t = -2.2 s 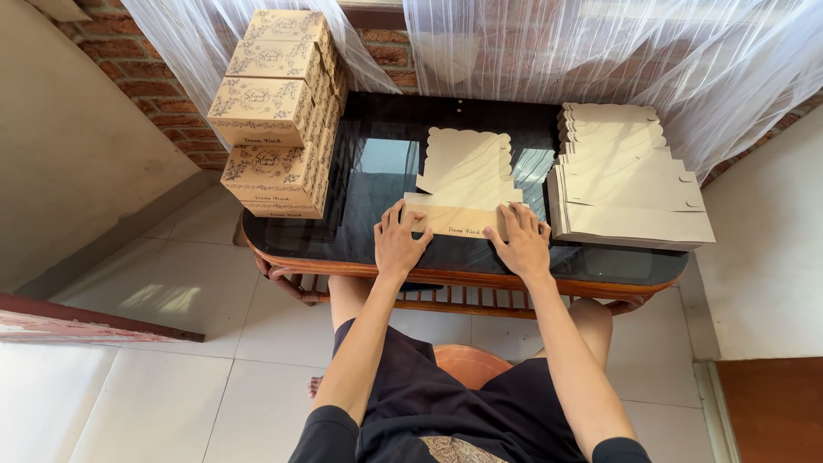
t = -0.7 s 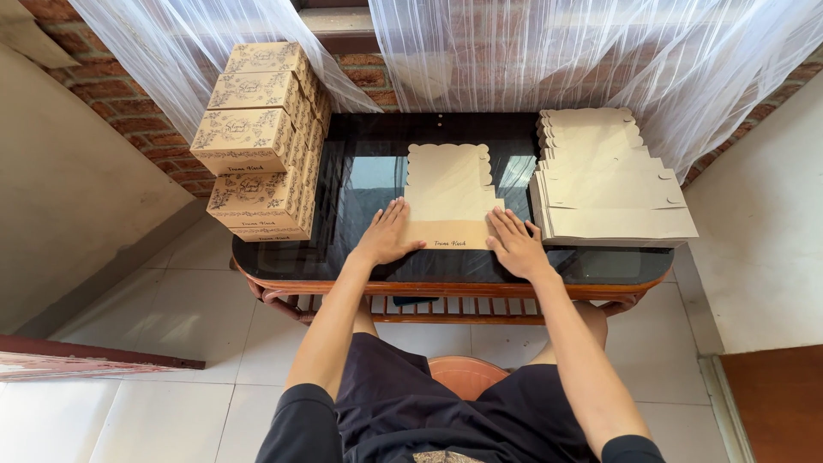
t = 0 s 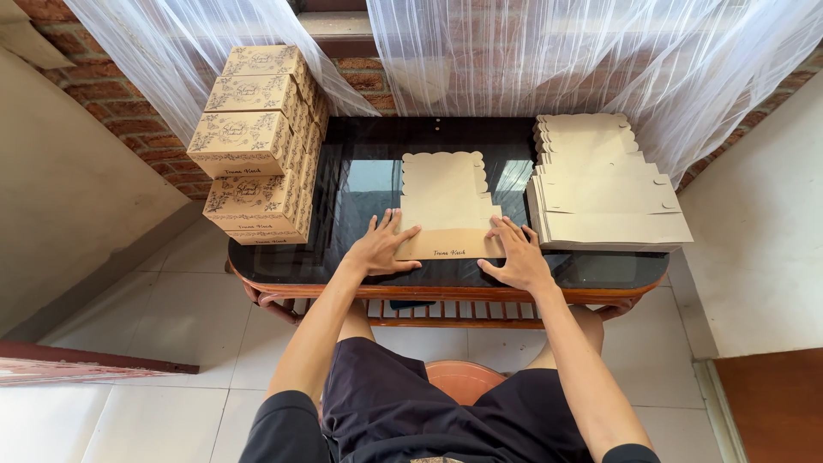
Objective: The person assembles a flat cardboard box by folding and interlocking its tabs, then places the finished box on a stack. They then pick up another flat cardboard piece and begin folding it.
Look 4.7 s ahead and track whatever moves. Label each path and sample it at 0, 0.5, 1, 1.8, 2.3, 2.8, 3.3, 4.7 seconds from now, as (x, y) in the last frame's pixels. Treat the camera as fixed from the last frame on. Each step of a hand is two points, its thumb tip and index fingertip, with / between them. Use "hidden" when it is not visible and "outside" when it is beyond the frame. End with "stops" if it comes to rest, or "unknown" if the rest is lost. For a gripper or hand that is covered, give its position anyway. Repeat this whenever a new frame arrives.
left hand: (420, 267)/(421, 230) (414, 234)/(409, 240) (413, 230)/(403, 234) (403, 223)/(386, 198) (437, 235)/(423, 216) (425, 229)/(426, 216) (419, 231)/(408, 208) (411, 225)/(399, 203)
right hand: (477, 263)/(489, 240) (489, 242)/(501, 224) (507, 225)/(509, 216) (500, 230)/(500, 220) (490, 232)/(495, 220) (434, 243)/(447, 216) (475, 236)/(486, 215) (439, 238)/(455, 214)

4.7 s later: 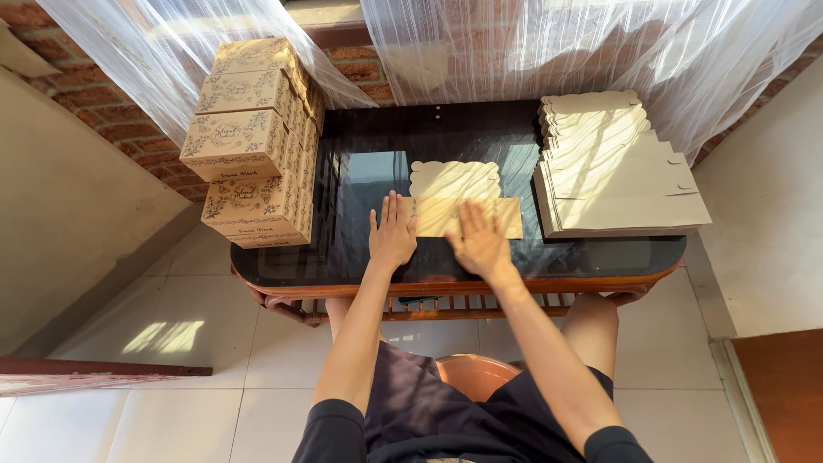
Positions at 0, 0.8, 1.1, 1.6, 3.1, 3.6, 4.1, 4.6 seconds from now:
flat cardboard box blank with scalloped lid: (455, 205) (455, 204) (456, 204) (459, 204) (450, 216) (448, 217) (454, 224) (458, 227)
left hand: (414, 219)/(400, 197) (478, 236)/(468, 210) (418, 223)/(397, 197) (456, 235)/(447, 191) (472, 235)/(457, 237) (461, 239)/(455, 241) (452, 227)/(447, 228) (450, 197)/(450, 172)
right hand: (444, 232)/(459, 205) (495, 225)/(512, 202) (495, 225)/(511, 202) (516, 213)/(523, 193) (491, 199)/(487, 185) (449, 189)/(448, 152) (452, 200)/(449, 175) (452, 200)/(452, 179)

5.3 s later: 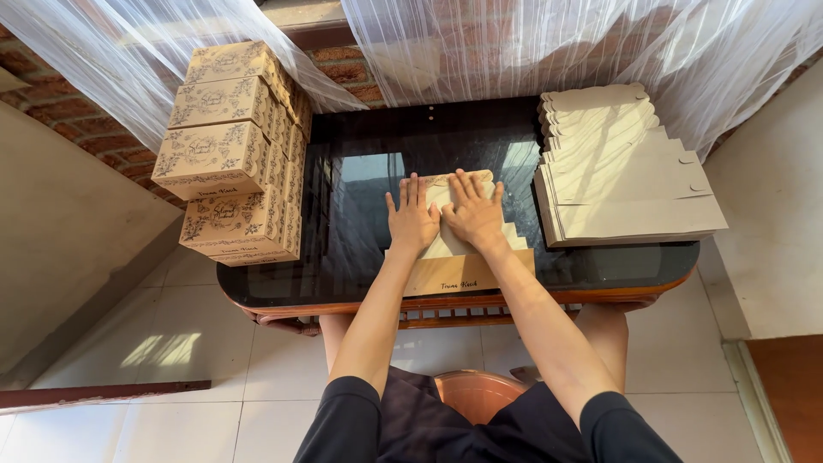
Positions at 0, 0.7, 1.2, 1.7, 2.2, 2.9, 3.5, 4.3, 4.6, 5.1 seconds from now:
flat cardboard box blank with scalloped lid: (454, 238) (455, 238) (453, 237) (452, 238) (455, 236) (456, 249) (456, 253) stops
left hand: (433, 207)/(421, 179) (438, 208)/(438, 178) (446, 206)/(410, 188) (456, 252)/(429, 229) (455, 252)/(426, 225) (449, 247)/(443, 244) (439, 250)/(437, 234) (471, 246)/(467, 222) (440, 252)/(421, 223) (441, 264)/(414, 224)
right hand: (450, 207)/(451, 178) (454, 203)/(477, 175) (451, 204)/(474, 175) (454, 193)/(464, 181) (462, 182)/(467, 171) (475, 249)/(473, 248) (439, 242)/(438, 224) (476, 244)/(486, 217) stops

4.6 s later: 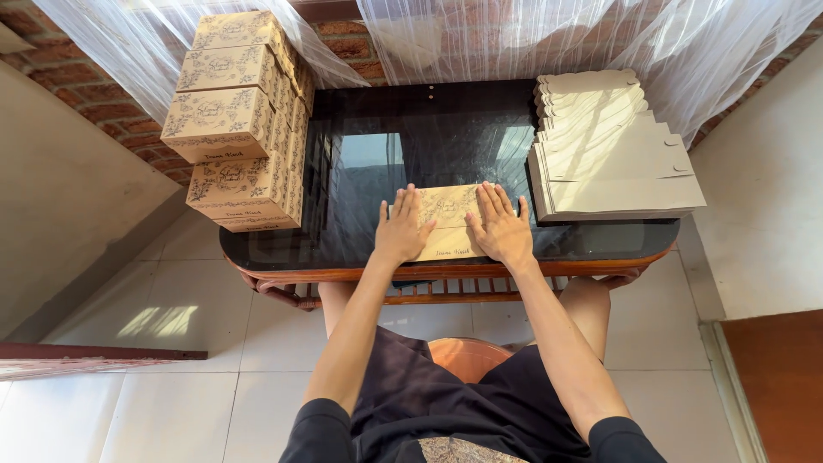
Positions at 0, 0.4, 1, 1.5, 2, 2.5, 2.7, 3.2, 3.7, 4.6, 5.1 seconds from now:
flat cardboard box blank with scalloped lid: (450, 225) (447, 226) (449, 212) (451, 204) (450, 197) (447, 188) (445, 185) (442, 181) (442, 178) (438, 192) (438, 191)
left hand: (435, 221)/(418, 193) (436, 231)/(411, 194) (414, 189)/(391, 184) (453, 197)/(435, 182) (450, 213)/(432, 180) (437, 206)/(432, 176) (433, 203)/(431, 176) (434, 201)/(429, 173) (428, 200)/(428, 169) (456, 213)/(444, 189) (451, 213)/(443, 188)
right hand: (467, 215)/(480, 190) (469, 213)/(480, 190) (503, 202)/(502, 189) (483, 212)/(488, 215) (478, 217)/(485, 215) (488, 213)/(491, 205) (500, 208)/(499, 205) (507, 209)/(498, 214) (506, 209)/(502, 206) (483, 219)/(484, 220) (462, 214)/(468, 192)

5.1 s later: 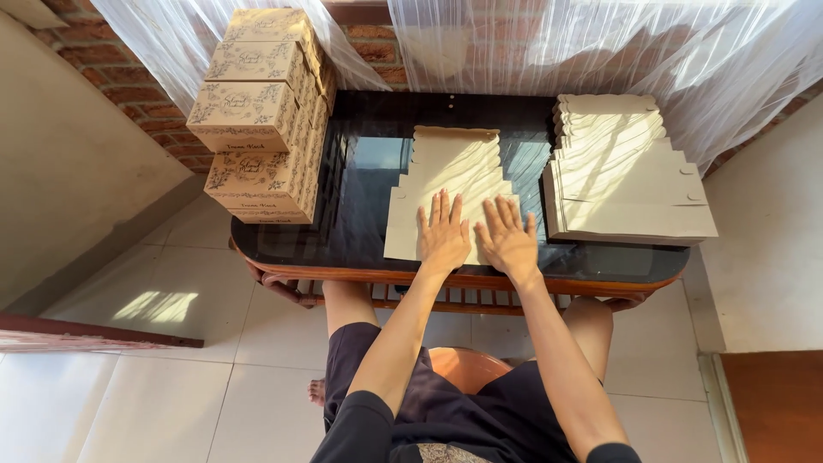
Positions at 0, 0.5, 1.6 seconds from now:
left hand: (465, 222)/(459, 196) (475, 225)/(457, 199) (487, 241)/(462, 202)
right hand: (476, 224)/(483, 203) (510, 223)/(526, 212) (488, 255)/(523, 259)

